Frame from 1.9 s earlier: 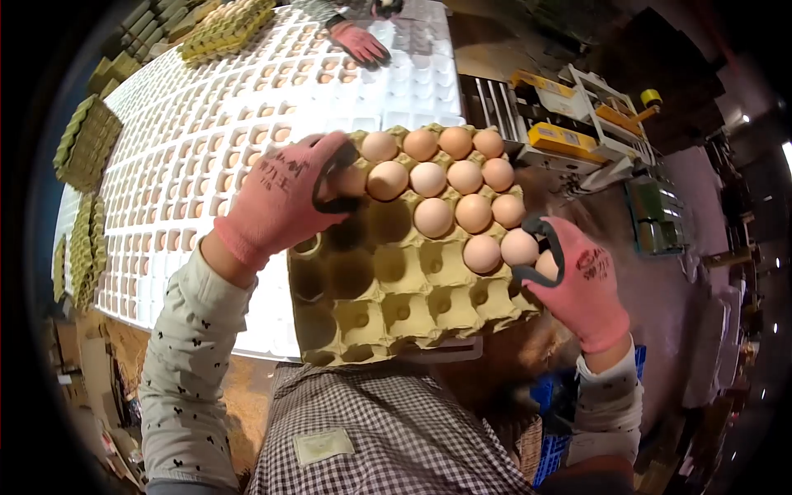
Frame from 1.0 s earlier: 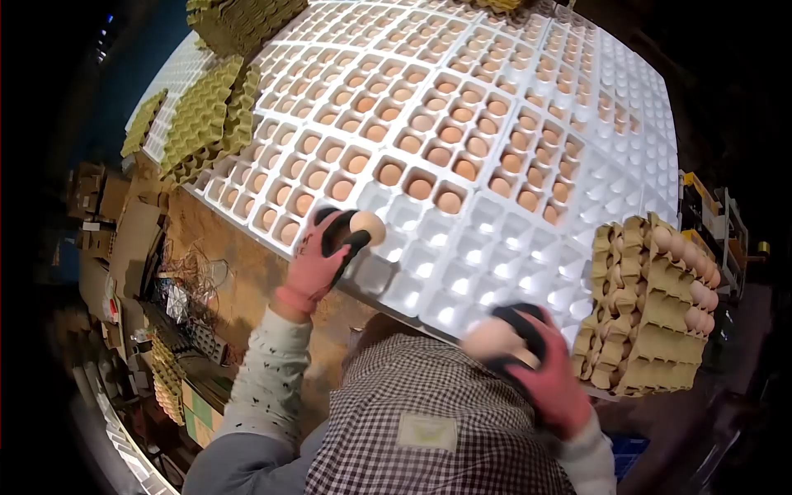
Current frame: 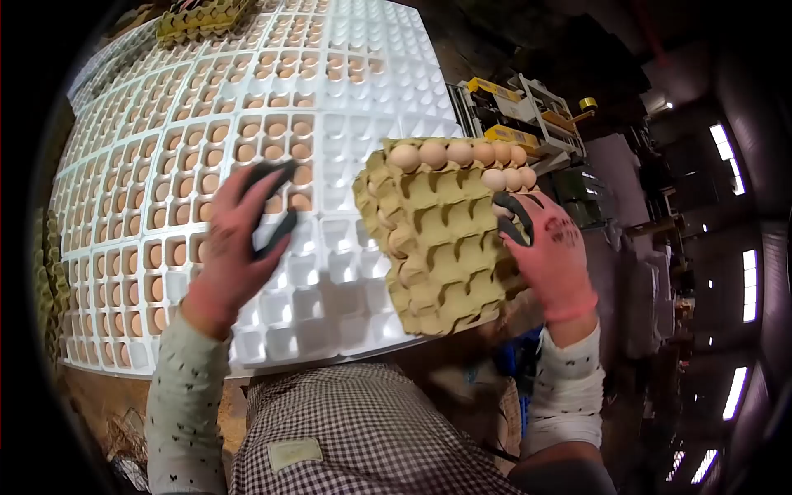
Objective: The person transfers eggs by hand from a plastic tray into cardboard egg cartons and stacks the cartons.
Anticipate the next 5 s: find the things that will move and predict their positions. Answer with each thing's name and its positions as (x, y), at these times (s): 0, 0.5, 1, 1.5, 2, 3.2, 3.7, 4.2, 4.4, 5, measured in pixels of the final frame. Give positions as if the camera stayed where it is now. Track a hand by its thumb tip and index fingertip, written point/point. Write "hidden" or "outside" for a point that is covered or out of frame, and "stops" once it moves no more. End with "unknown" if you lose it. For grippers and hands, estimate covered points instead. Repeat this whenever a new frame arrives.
handful of brown eggs: (415, 156) (441, 130) (473, 154) (297, 374) (150, 356) hidden hidden hidden hidden hidden
handful of brown eggs: (520, 218) (573, 211) (533, 199) (459, 332) (182, 307) hidden hidden hidden hidden hidden
handful of brown eggs: hidden hidden hidden hidden hidden (500, 152) (539, 151) (488, 131) (244, 210) (252, 266)
handful of brown eggs: hidden (514, 177) (514, 177) (514, 177) (514, 177) (543, 172) (556, 170) (540, 151) (525, 241) (316, 253)
left hand: (283, 221)/(282, 166) (439, 147)/(442, 120) (456, 170)/(468, 138) (273, 372)/(277, 337) (160, 361)/(144, 335) (490, 169)/(503, 137) (526, 167)/(532, 154) (478, 123)/(468, 114) (245, 197)/(248, 181) (273, 286)/(269, 261)
right hand: (496, 238)/(501, 202) (562, 221)/(560, 192) (535, 232)/(534, 191) (462, 358)/(466, 285) (189, 327)/(170, 300) (554, 180)/(554, 158) (563, 174)/(559, 146) (550, 167)/(556, 140) (523, 249)/(526, 197) (306, 259)/(324, 228)

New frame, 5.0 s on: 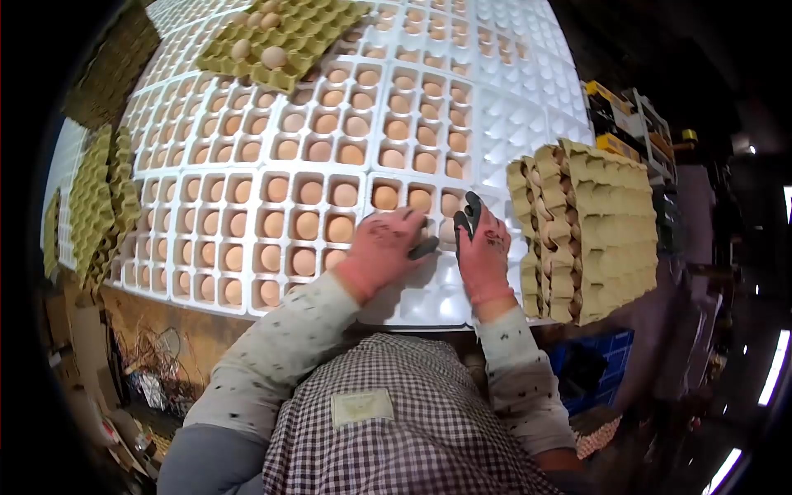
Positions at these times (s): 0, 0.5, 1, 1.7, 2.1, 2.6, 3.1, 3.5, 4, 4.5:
green cardboard egg tray: (609, 233) (633, 223) (82, 169) (97, 194) stops
green cardboard egg tray: hidden hidden (576, 272) (580, 233) (593, 231) (580, 230) (249, 199) (235, 190) stops
handful of brown eggs: hidden hidden hidden hidden hidden hidden hidden (152, 298) (157, 308) (141, 259)
handful of brown eggs: hidden hidden hidden hidden hidden hidden hidden (274, 297) (232, 300) (292, 320)
left hand: (422, 250)/(424, 224) (454, 306)/(462, 245) (83, 259)/(84, 240) (521, 230)/(515, 218) (545, 234)/(542, 231) (523, 225)/(529, 216) (169, 235)/(165, 194) (159, 319)/(139, 281) (162, 321)/(142, 283) (142, 286)/(132, 239)
right hand: (459, 230)/(482, 204) (582, 289)/(629, 268) (485, 295)/(509, 241) (645, 248)/(639, 234) (638, 236)/(623, 225) (639, 248)/(625, 234) (369, 193)/(349, 176) (298, 328)/(274, 268) (241, 329)/(220, 279) (293, 325)/(289, 270)

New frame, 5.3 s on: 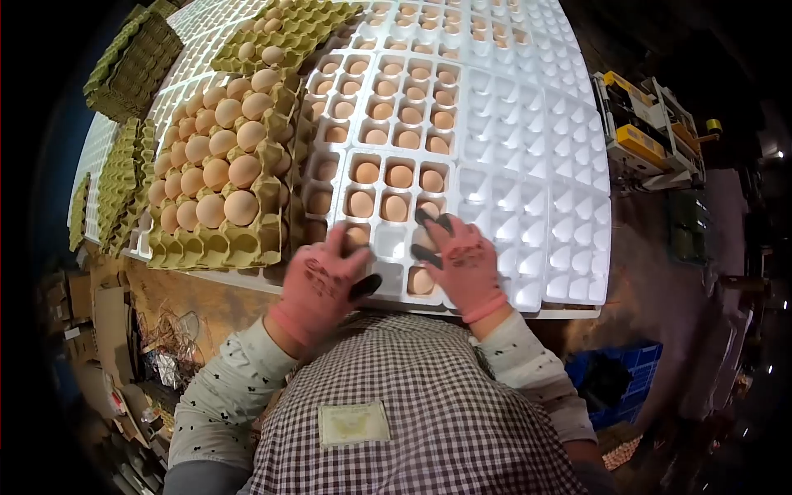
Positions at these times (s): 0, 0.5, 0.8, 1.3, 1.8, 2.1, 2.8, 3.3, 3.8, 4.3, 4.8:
handful of brown eggs: (431, 233) (456, 249) hidden hidden hidden hidden hidden hidden hidden hidden hidden
handful of brown eggs: hidden (171, 218) (163, 220) (156, 194) (173, 186) (165, 170) (470, 217) hidden hidden hidden hidden
handful of brown eggs: (229, 208) (229, 208) (229, 208) (199, 207) (188, 201) (314, 267) (529, 268) hidden hidden hidden hidden
handful of brown eggs: hidden hidden hidden hidden hidden hidden hidden (138, 156) (116, 159) (143, 135) (151, 174)
handful of brown eggs: hidden hidden hidden hidden hidden hidden hidden (209, 160) (209, 147) (232, 123) (289, 184)
left hand: (365, 291)/(372, 262) (399, 283)/(410, 244) (165, 247)/(155, 206) (139, 216)/(135, 184) (154, 204)/(155, 179) (153, 202)/(154, 156) (490, 223)/(503, 204) (285, 223)/(289, 162) (123, 167)/(137, 145) (156, 167)/(159, 137) (157, 189)/(171, 171)
right hand: (428, 262)/(431, 226) (448, 251)/(458, 223) (244, 248)/(231, 184) (199, 235)/(192, 191) (181, 213)/(191, 185) (331, 251)/(319, 245) (516, 261)/(529, 237) (435, 233)/(434, 198) (214, 158)/(233, 132) (237, 158)/(250, 104) (316, 172)/(315, 159)

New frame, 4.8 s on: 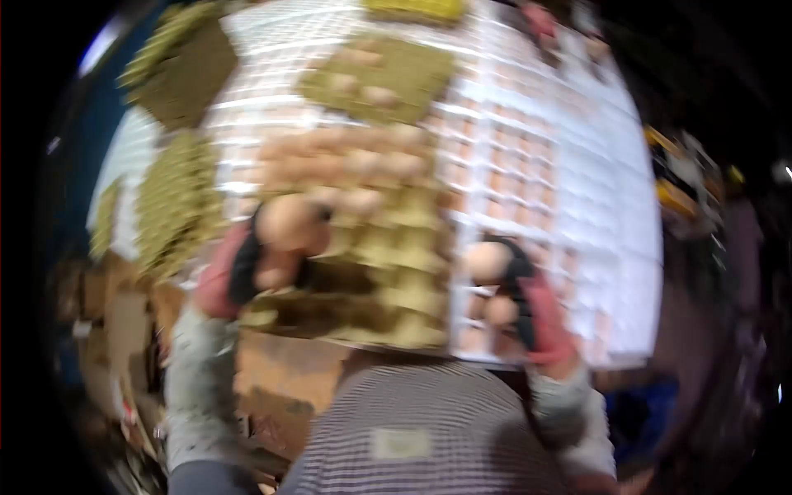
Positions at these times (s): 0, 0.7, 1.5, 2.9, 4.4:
handful of brown eggs: (287, 238) (618, 294) hidden hidden hidden
handful of brown eggs: (490, 282) (633, 288) hidden hidden hidden
handful of brown eggs: hidden hidden (298, 166) (255, 190) (651, 301)
handful of brown eggs: hidden hidden (393, 172) (370, 156) (656, 344)
left hand: (286, 254)/(298, 229) (601, 302)/(610, 284) (315, 234)/(316, 170) (246, 180)/(272, 173) (639, 312)/(654, 291)
right hand: (509, 271)/(491, 250) (613, 303)/(622, 279) (487, 243)/(490, 193) (390, 170)/(389, 137) (652, 357)/(664, 336)

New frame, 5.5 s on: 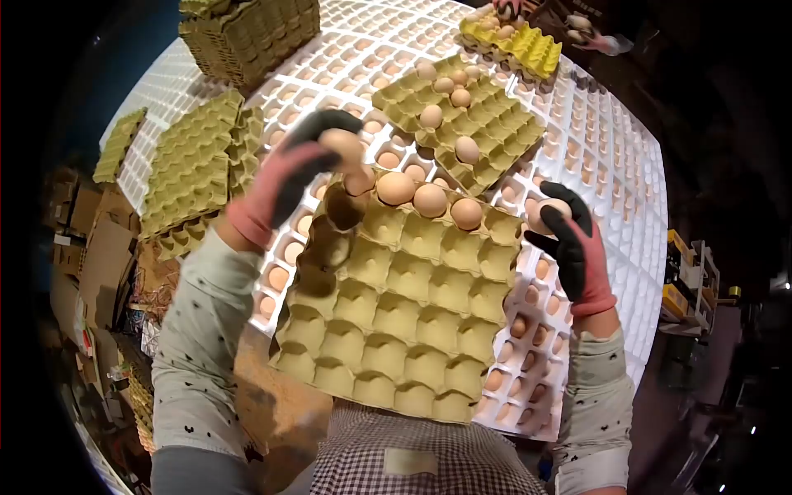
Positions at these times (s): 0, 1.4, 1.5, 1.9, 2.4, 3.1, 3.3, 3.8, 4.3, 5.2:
green cardboard egg tray: (398, 295) (398, 295) (398, 295) (398, 295) (398, 295) (213, 140) (189, 146) stops
handful of brown eggs: (346, 158) (637, 416) (642, 398) (647, 367) hidden hidden hidden hidden hidden hidden
handful of brown eggs: (549, 217) (624, 414) (623, 421) (650, 386) hidden hidden hidden hidden hidden hidden
handful of brown eggs: hidden hidden hidden hidden hidden (306, 350) (306, 350) (319, 354) (351, 359) (617, 280)
handful of brown eggs: hidden hidden hidden hidden hidden (448, 386) (456, 388) (440, 386) (469, 401) (617, 318)
left hand: (351, 165)/(365, 132) (623, 421)/(636, 401) (628, 402)/(641, 387) (649, 367)/(659, 358) (625, 413)/(649, 390) (184, 291)/(161, 241) (251, 356)/(260, 323) (302, 366)/(313, 345) (344, 384)/(360, 358) (627, 289)/(633, 276)
right hand: (536, 219)/(539, 186) (618, 422)/(632, 410) (621, 422)/(635, 409) (646, 382)/(659, 373) (647, 351)/(658, 344) (587, 380)/(608, 347) (454, 434)/(469, 396) (428, 412)/(447, 375) (484, 412)/(469, 377) (623, 309)/(634, 300)

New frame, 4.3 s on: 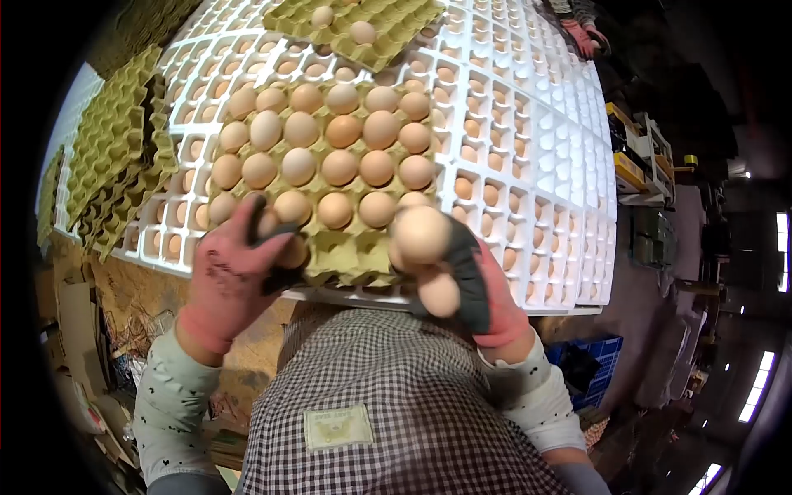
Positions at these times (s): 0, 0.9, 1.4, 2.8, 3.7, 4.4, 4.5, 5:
handful of brown eggs: (282, 243) (558, 135) hidden hidden hidden hidden hidden hidden
handful of brown eggs: (423, 255) (570, 179) hidden hidden hidden hidden hidden hidden
handful of brown eggs: hidden hidden (387, 163) (334, 183) (585, 120) hidden hidden hidden
handful of brown eggs: hidden hidden (446, 186) (487, 228) (587, 169) (574, 134) hidden hidden
left hand: (282, 274)/(287, 231) (571, 142)/(573, 129) (572, 249)/(590, 219) (320, 180)/(336, 159) (582, 128)/(589, 117) (568, 97)/(565, 78) (578, 117)/(576, 89) (239, 198)/(245, 145)
right hand: (436, 243)/(410, 217) (572, 165)/(582, 156) (569, 171)/(577, 153) (496, 238)/(471, 186) (587, 181)/(591, 161) (571, 137)/(575, 119) (570, 131)/(575, 117) (455, 201)/(451, 148)

